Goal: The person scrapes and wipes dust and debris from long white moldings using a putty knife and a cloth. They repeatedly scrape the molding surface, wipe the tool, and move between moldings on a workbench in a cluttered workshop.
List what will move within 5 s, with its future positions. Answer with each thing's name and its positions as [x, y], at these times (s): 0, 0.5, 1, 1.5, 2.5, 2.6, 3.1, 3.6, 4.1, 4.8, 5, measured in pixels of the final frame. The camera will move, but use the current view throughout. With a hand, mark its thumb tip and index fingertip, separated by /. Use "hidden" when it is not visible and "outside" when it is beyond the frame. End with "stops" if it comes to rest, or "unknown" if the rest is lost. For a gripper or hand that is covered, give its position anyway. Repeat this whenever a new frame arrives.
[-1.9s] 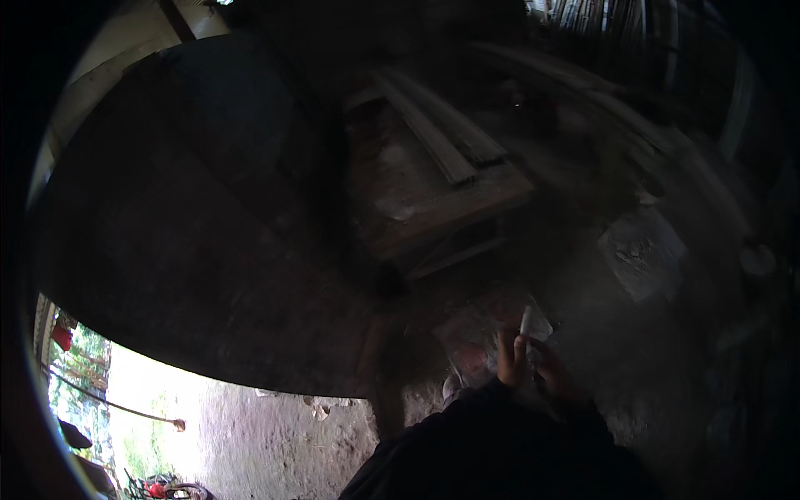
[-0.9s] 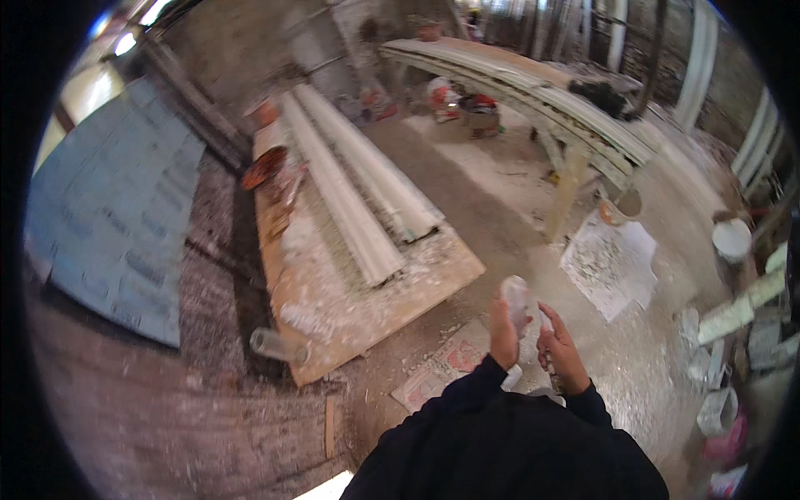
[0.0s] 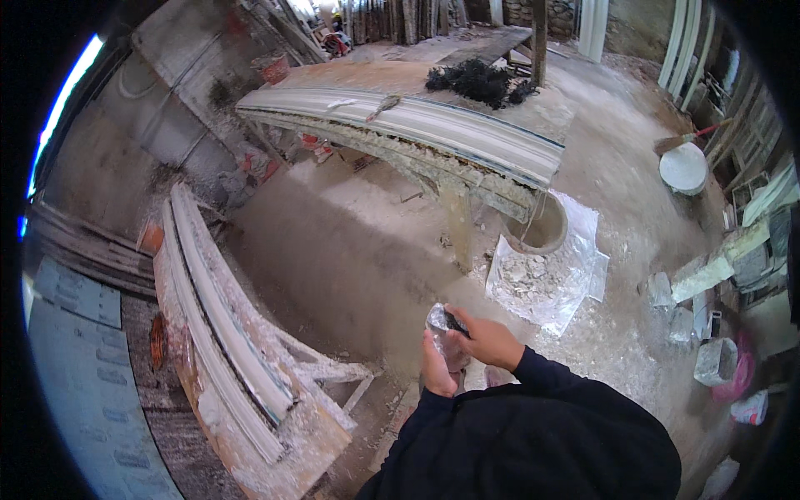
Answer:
metal putty knife: [455, 324] [396, 230] [417, 203] [482, 237] [554, 231] [548, 232] [519, 231] [528, 237] [551, 255] [564, 256] [614, 205]
clear plastic shaping plate: [445, 340] [385, 249] [403, 218] [466, 237] [492, 274] [491, 276] [479, 294] [479, 287] [491, 274] [474, 275] [453, 258]
left hand: [422, 330]/[443, 316] [369, 236]/[380, 228] [388, 205]/[411, 206] [466, 226]/[475, 228] [491, 261]/[493, 267] [490, 263]/[492, 268] [479, 281]/[483, 292] [478, 276]/[482, 282] [489, 263]/[494, 265] [469, 265]/[476, 263] [452, 250]/[455, 246]
right hand: [452, 338]/[450, 310] [392, 238]/[399, 223] [409, 208]/[418, 195] [488, 243]/[482, 230] [558, 245]/[558, 244] [554, 243]/[554, 242] [525, 240]/[523, 242] [533, 248]/[535, 242] [558, 275]/[558, 263] [571, 275]/[574, 262] [603, 225]/[614, 223]

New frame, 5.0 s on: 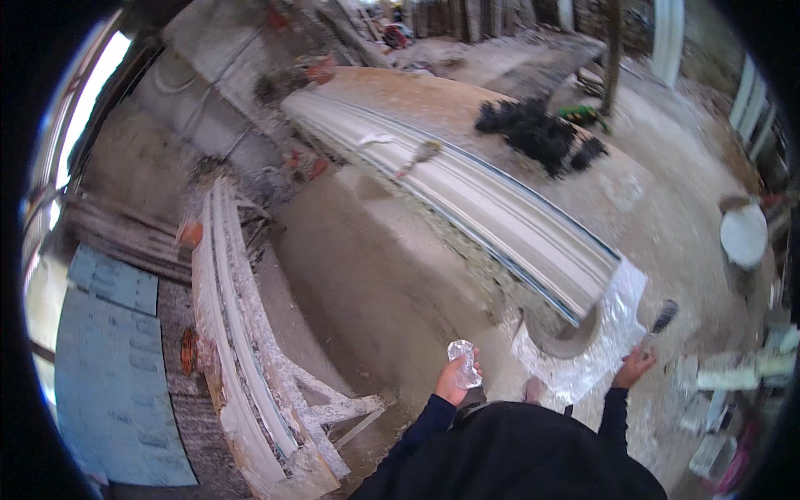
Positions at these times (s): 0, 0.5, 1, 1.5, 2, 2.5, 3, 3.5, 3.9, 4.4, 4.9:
metal putty knife: [658, 325] [416, 237] [322, 243] [290, 191] [252, 183] [241, 171] [230, 174] [230, 167] stops
clear plastic shaping plate: [464, 364] [363, 319] [314, 249] [293, 207] [259, 193] [245, 191] [231, 191] [231, 178] stops
left hand: [463, 357]/[470, 349] [358, 314]/[364, 307] [295, 251]/[310, 238] [281, 206]/[295, 201] [248, 195]/[260, 188] [235, 194]/[246, 189] [223, 195]/[230, 190] [231, 177]/[231, 178] stops
right hand: [637, 347]/[651, 345] [420, 270]/[421, 263] [338, 253]/[331, 242] [300, 193]/[298, 189] [259, 186]/[257, 183] [245, 174]/[245, 172] [235, 171]/[234, 170] [235, 166]/[231, 165] [236, 170]/[231, 167] [235, 168]/[230, 166] [234, 163]/[231, 163]

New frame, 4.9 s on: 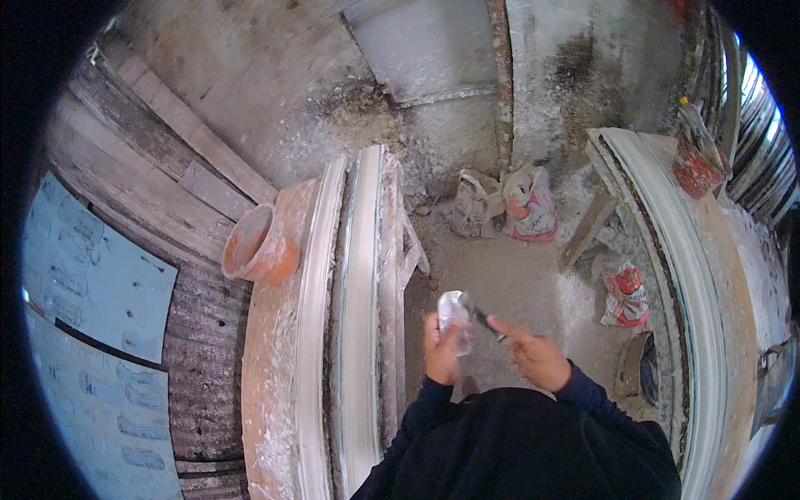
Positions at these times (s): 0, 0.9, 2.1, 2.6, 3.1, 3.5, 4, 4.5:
metal putty knife: [482, 319] [495, 305] [550, 282] [497, 313] [496, 295] [554, 242] [591, 209] [625, 180]
clear plastic shaping plate: [454, 321] [455, 323] [439, 321] [458, 322] [472, 295] [527, 252] [570, 212] [612, 180]
left hand: [457, 320]/[451, 312] [458, 321]/[453, 314] [414, 314]/[438, 298] [458, 314]/[454, 306] [475, 290]/[472, 283] [530, 246]/[528, 239] [576, 207]/[576, 206] [616, 175]/[618, 176]
right hand: [513, 340]/[499, 316] [516, 340]/[504, 310] [549, 307]/[562, 277] [503, 349]/[507, 314] [505, 328]/[504, 291] [559, 279]/[564, 245] [590, 234]/[596, 212] [614, 189]/[631, 184]

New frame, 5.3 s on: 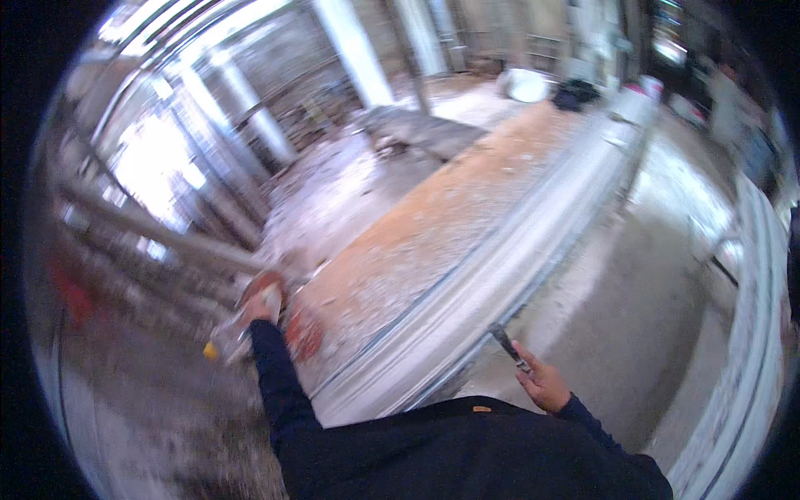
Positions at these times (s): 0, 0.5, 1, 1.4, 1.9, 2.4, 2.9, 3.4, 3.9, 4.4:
metal putty knife: [509, 347] [579, 322] [645, 243] [685, 248] [698, 203] [724, 184] [730, 171] [727, 167] [736, 169] [743, 170]
white plaster-coated shaping plate: [616, 137] [616, 137] [616, 137] [616, 137] [599, 128] [729, 156] [733, 152] [730, 151] [737, 160] [741, 160]
left hand: [271, 298]/[268, 284] [481, 282]/[482, 276] [605, 182]/[606, 165] [600, 138]/[583, 128] [573, 137]/[561, 134] [709, 168]/[715, 176] [724, 162]/[729, 170] [719, 162]/[723, 170] [729, 170]/[732, 177] [734, 170]/[736, 177]
right hand: [519, 376]/[518, 343] [578, 343]/[588, 321] [645, 255]/[649, 250] [680, 256]/[684, 257] [699, 212]/[699, 210] [722, 195]/[725, 186] [730, 179]/[731, 174] [726, 174]/[727, 169] [736, 177]/[737, 171] [744, 179]/[745, 172]

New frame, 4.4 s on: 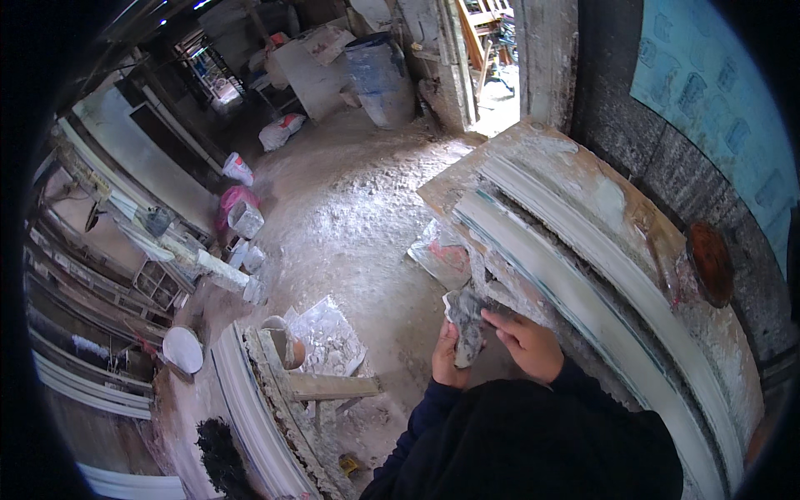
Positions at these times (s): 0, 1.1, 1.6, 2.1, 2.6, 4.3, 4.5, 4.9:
metal putty knife: [476, 307] [475, 312] [505, 302] [528, 263] [502, 279] [498, 296] [483, 310] [494, 291]
white plaster-coated shaping plate: [464, 329] [461, 328] [455, 333] [473, 337] [474, 342] [472, 347] [468, 342] [465, 339]
left hand: [457, 327]/[462, 306] [471, 330]/[442, 305] [448, 330]/[465, 317] [478, 345]/[484, 330] [480, 349]/[485, 334] [474, 351]/[480, 339] [472, 345]/[478, 332] [471, 342]/[474, 331]
right hand: [500, 334]/[487, 312] [492, 341]/[483, 315] [518, 325]/[521, 303] [523, 294]/[530, 281] [508, 309]/[517, 304] [500, 329]/[505, 328] [498, 324]/[502, 324] [497, 323]/[504, 315]

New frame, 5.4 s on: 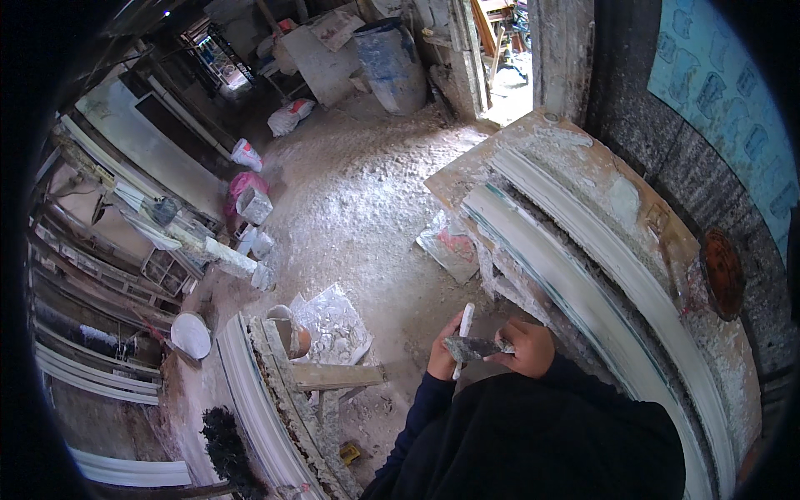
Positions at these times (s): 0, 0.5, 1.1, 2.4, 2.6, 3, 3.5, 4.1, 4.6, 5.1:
metal putty knife: [474, 349] [474, 348] [457, 328] [465, 316] [464, 318] [460, 333] [455, 332] [456, 342] [455, 335] [449, 328]
white plaster-coated shaping plate: [464, 335] [462, 337] [450, 340] [454, 337] [457, 336] [459, 334] [454, 344] [447, 343] [443, 347] [435, 349]
left hand: [469, 342]/[463, 311] [469, 344]/[462, 314] [455, 351]/[451, 325] [452, 336]/[450, 316] [446, 338]/[453, 318] [452, 349]/[460, 322] [441, 355]/[454, 335] [433, 355]/[447, 332] [430, 359]/[442, 337] [423, 362]/[436, 339]
right hand: [488, 350]/[502, 336] [485, 346]/[503, 333] [467, 346]/[486, 337] [484, 326]/[493, 329] [480, 332]/[494, 329] [476, 343]/[494, 337] [473, 347]/[492, 341] [470, 344]/[485, 341] [465, 342]/[477, 339] [464, 340]/[472, 340]

